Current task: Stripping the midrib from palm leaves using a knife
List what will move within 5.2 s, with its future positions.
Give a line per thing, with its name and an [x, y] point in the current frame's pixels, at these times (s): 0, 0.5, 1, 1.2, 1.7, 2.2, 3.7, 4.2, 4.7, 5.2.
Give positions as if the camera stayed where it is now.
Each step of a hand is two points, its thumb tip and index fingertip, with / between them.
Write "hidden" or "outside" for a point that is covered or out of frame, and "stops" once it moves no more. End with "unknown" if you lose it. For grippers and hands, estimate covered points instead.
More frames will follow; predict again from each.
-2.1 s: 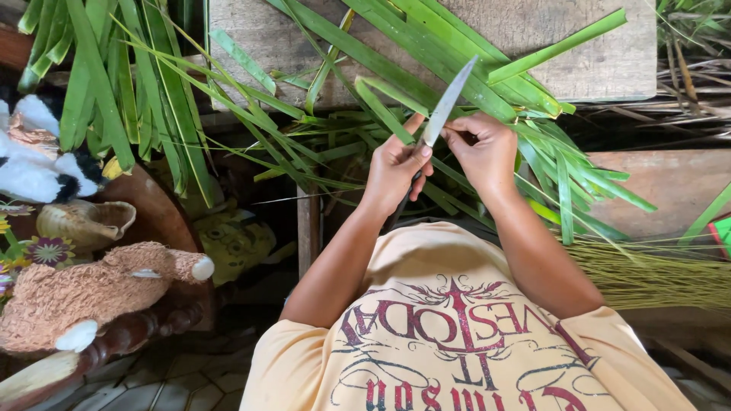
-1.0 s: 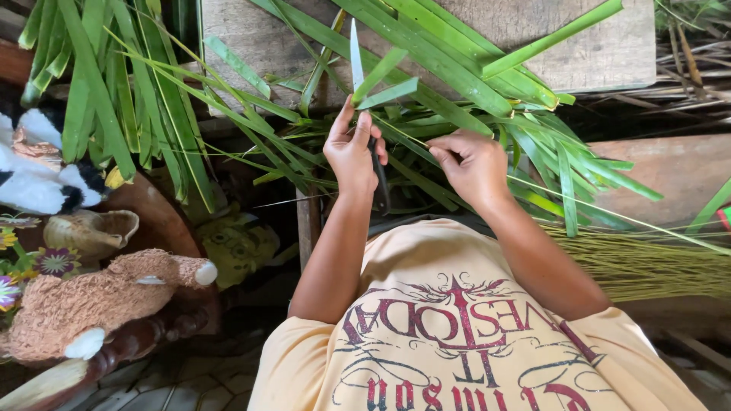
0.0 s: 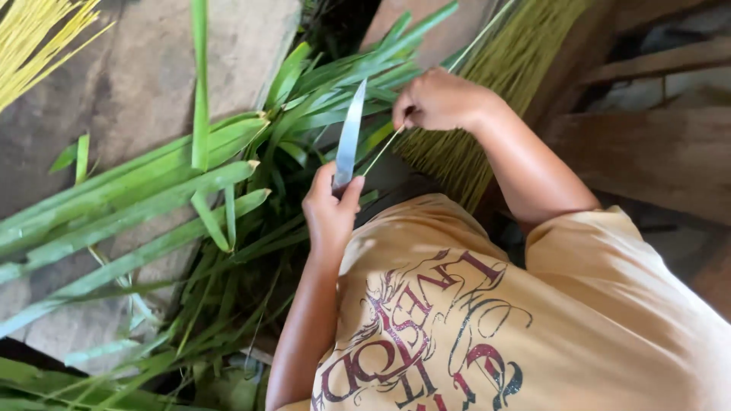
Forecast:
black-handled knife: [343, 174] [327, 175] [222, 271] [202, 303] [213, 291] [223, 270] [194, 270] [172, 281] [165, 280] [182, 262]
long green palm leaflet: [143, 253] [143, 253] [143, 253] [143, 253] [143, 253] [143, 241] [153, 248] [161, 251] [162, 247] [163, 235]
left hand: [359, 181]/[345, 168] [337, 183]/[334, 183] [234, 275]/[229, 268] [213, 303]/[206, 298] [221, 292]/[214, 284] [221, 275]/[209, 259] [209, 275]/[176, 274] [185, 282]/[154, 284] [178, 281]/[147, 283] [194, 265]/[163, 266]
right hand: [407, 123]/[397, 130] [395, 98]/[388, 88] [210, 218]/[197, 220] [217, 275]/[171, 269] [220, 269]/[211, 215] [221, 215]/[225, 209] [212, 251]/[208, 253] [233, 233]/[233, 237] [230, 224]/[231, 227] [217, 223]/[217, 226]

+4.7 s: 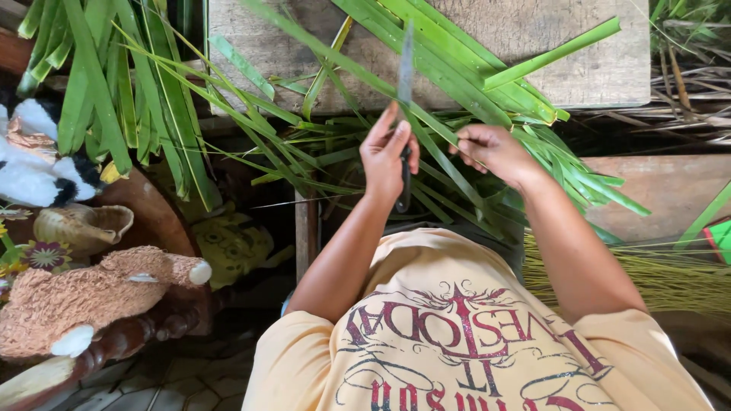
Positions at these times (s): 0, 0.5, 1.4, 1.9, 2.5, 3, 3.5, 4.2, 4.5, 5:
black-handled knife: [404, 114] [428, 122] [390, 102] [387, 106] [415, 118] [374, 126] [397, 119] [358, 102] [445, 147] [438, 137]
long green palm leaflet: [383, 88] [395, 84] [384, 85] [380, 90] [384, 80] [383, 72] [404, 115] [354, 94] [376, 66] [397, 76]
left hand: [406, 125]/[396, 100] [427, 133]/[417, 107] [394, 113]/[380, 88] [391, 116]/[377, 91] [414, 135]/[405, 102] [376, 131]/[355, 104] [396, 135]/[386, 104] [364, 117]/[348, 88] [443, 158]/[436, 116] [436, 147]/[430, 116]
right hand: [460, 143]/[456, 145] [451, 131]/[447, 131] [459, 136]/[453, 132] [434, 123]/[427, 118] [415, 116]/[420, 114] [404, 131]/[404, 116] [422, 141]/[409, 132] [461, 146]/[457, 154] [455, 129]/[449, 131] [447, 134]/[447, 141]

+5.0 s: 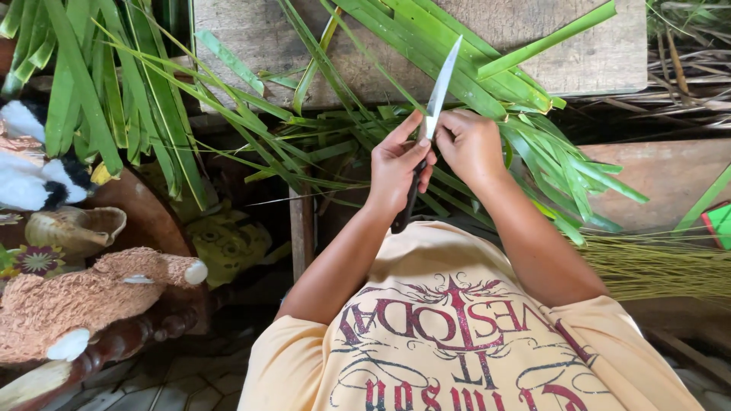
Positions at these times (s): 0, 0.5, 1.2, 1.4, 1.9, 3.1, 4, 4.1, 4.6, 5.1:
black-handled knife: [428, 131] [401, 113] [413, 117] [396, 105] [392, 107] [355, 92] [373, 100] [371, 100] [437, 144] [426, 128]
long green palm leaflet: [383, 71] [380, 79] [402, 92] [403, 104] [409, 110] [396, 108] [364, 86] [359, 84] [372, 75] [375, 64]
left hand: [427, 141]/[420, 110] [403, 126]/[390, 95] [413, 131]/[399, 98] [399, 123]/[384, 91] [396, 120]/[381, 89] [367, 106]/[349, 70] [381, 117]/[372, 90] [381, 118]/[371, 89] [435, 150]/[431, 119] [425, 136]/[419, 111]
right hand: [438, 128]/[438, 135] [436, 126]/[428, 117] [429, 118]/[420, 107] [434, 120]/[422, 112] [435, 131]/[414, 104] [452, 150]/[449, 159] [454, 150]/[452, 159] [454, 149]/[454, 157] [444, 136]/[458, 145] [449, 135]/[445, 146]

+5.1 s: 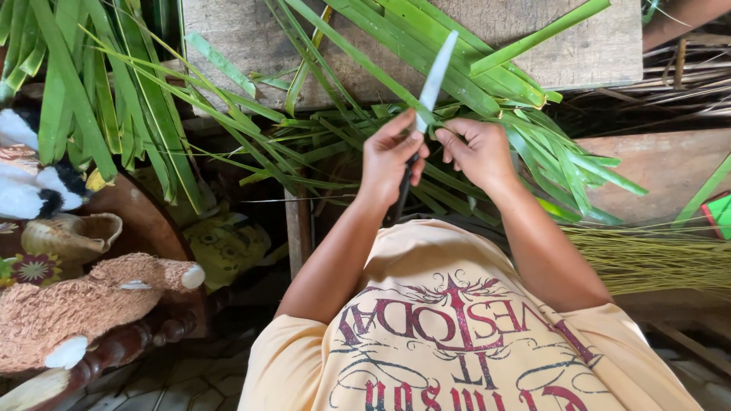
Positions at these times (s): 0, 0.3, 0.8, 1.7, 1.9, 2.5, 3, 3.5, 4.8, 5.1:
black-handled knife: [419, 126] [401, 116] [385, 112] [311, 96] [358, 100] [409, 117] [418, 128] [385, 103] [412, 128] [393, 115]
long green palm leaflet: [365, 63] [361, 68] [354, 80] [424, 97] [456, 64] [457, 123] [459, 134] [460, 143] [478, 150] [497, 174]
left hand: [418, 134]/[412, 109] [401, 124]/[392, 100] [388, 122]/[375, 96] [320, 99]/[301, 82] [365, 116]/[346, 85] [410, 136]/[403, 104] [419, 141]/[400, 98] [387, 121]/[344, 78] [408, 138]/[381, 87] [392, 125]/[373, 83]
right hand: [443, 133]/[439, 144] [442, 143]/[434, 129] [438, 140]/[426, 130] [462, 125]/[452, 125] [469, 102]/[462, 104] [470, 133]/[455, 132] [433, 122]/[428, 125] [440, 127]/[434, 127] [440, 124]/[435, 129] [444, 134]/[439, 136]

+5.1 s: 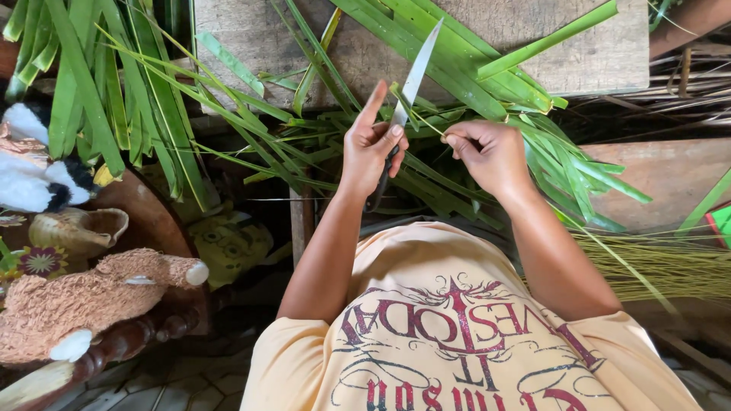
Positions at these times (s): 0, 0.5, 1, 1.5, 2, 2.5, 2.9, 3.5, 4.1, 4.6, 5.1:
black-handled knife: [400, 116] [397, 125] [398, 138] [513, 190] [576, 202] [499, 162] [436, 130] [425, 124] [433, 129] [424, 130] [376, 104]
long green palm leaflet: [503, 177] [503, 181] [547, 171] [616, 208] hidden hidden hidden hidden hidden hidden hidden
long green palm leaflet: [420, 53] [420, 53] [420, 53] [420, 53] [420, 53] [420, 53] [402, 30] [352, 36] [389, 41] [390, 64] [358, 72]
left hand: [398, 127]/[381, 85] [399, 130]/[397, 100] [397, 151]/[396, 99] [488, 200]/[526, 175] [536, 209]/[574, 197] [506, 186]/[538, 163] [423, 149]/[434, 110] [425, 133]/[417, 106] [431, 137]/[431, 117] [415, 142]/[419, 124] [378, 114]/[372, 92]
right hand: [450, 136]/[445, 138] [442, 132]/[435, 129] [473, 153]/[467, 149] [558, 204]/[552, 206] [616, 242]/[595, 222] [557, 163]/[566, 142] [481, 99]/[488, 83] [440, 116]/[448, 109] [454, 120]/[446, 125] [436, 119]/[431, 135] [435, 144]/[432, 157]

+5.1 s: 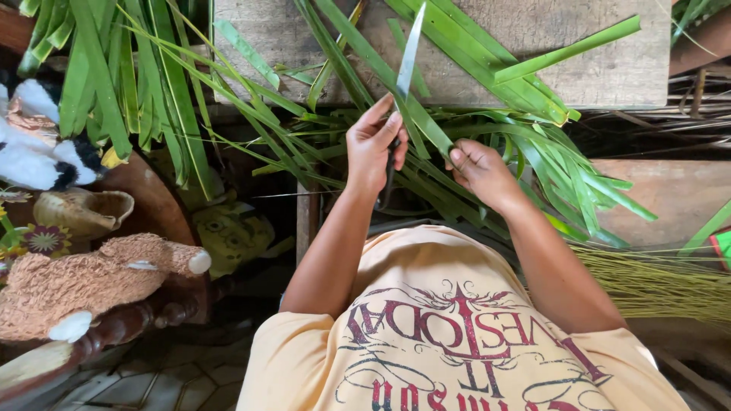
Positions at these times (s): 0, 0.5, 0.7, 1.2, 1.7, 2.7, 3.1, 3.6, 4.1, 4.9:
black-handled knife: [399, 105] [425, 114] [411, 106] [439, 120] [412, 113] [379, 92] [427, 115] [414, 104] [416, 111] [424, 118]
long green palm leaflet: [383, 71] [396, 68] [394, 78] [426, 91] [384, 84] [373, 83] [397, 83] [413, 96] [416, 97] [404, 95]
left hand: [400, 115]/[395, 93] [421, 129]/[416, 106] [408, 118]/[400, 96] [436, 130]/[429, 107] [415, 123]/[406, 102] [385, 107]/[373, 88] [426, 124]/[418, 103] [411, 118]/[398, 90] [418, 125]/[405, 96] [423, 131]/[406, 94]
right hand: [454, 149]/[450, 162] [445, 138]/[442, 139] [461, 159]/[457, 164] [446, 126]/[444, 122] [464, 134]/[460, 137] [467, 140]/[461, 137] [440, 124]/[436, 120] [439, 116]/[432, 107] [421, 103]/[426, 99] [431, 116]/[430, 61]

